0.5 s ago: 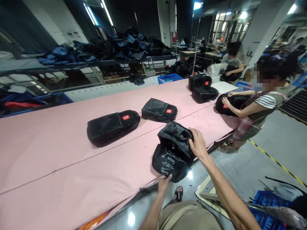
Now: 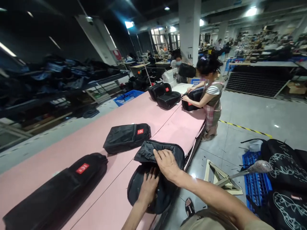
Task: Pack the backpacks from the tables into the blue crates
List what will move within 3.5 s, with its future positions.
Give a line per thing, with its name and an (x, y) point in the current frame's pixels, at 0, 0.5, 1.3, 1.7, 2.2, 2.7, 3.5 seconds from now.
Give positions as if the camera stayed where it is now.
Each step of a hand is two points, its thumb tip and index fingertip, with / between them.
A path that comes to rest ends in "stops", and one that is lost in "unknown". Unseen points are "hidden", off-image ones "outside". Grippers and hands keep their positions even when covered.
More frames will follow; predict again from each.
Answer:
black backpack with white scribble print: (156, 176) (191, 173) (262, 163) (261, 156) (264, 164) (255, 172) (245, 179)
left hand: (151, 195)/(161, 174) (194, 190)/(199, 183) (252, 164)/(264, 156) (255, 144)/(250, 149) (255, 154)/(250, 161) (257, 149)/(246, 155) (232, 154)/(225, 157)
right hand: (159, 159)/(153, 151) (205, 166)/(204, 159) (292, 186)/(283, 180) (264, 148)/(263, 157) (285, 171)/(273, 170) unknown

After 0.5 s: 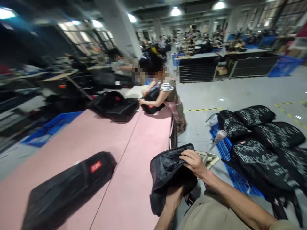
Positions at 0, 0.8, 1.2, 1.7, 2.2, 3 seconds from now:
black backpack with white scribble print: (173, 178) (218, 138) (217, 131) (220, 136) (217, 145) (213, 154)
left hand: (183, 189)/(185, 179) (214, 138)/(219, 128) (212, 122)/(210, 127) (214, 129)/(213, 137) (214, 125)/(209, 133) (200, 138)/(197, 143)
right hand: (181, 164)/(178, 158) (238, 140)/(233, 139) (218, 122)/(220, 129) (233, 131)/(228, 134) unknown

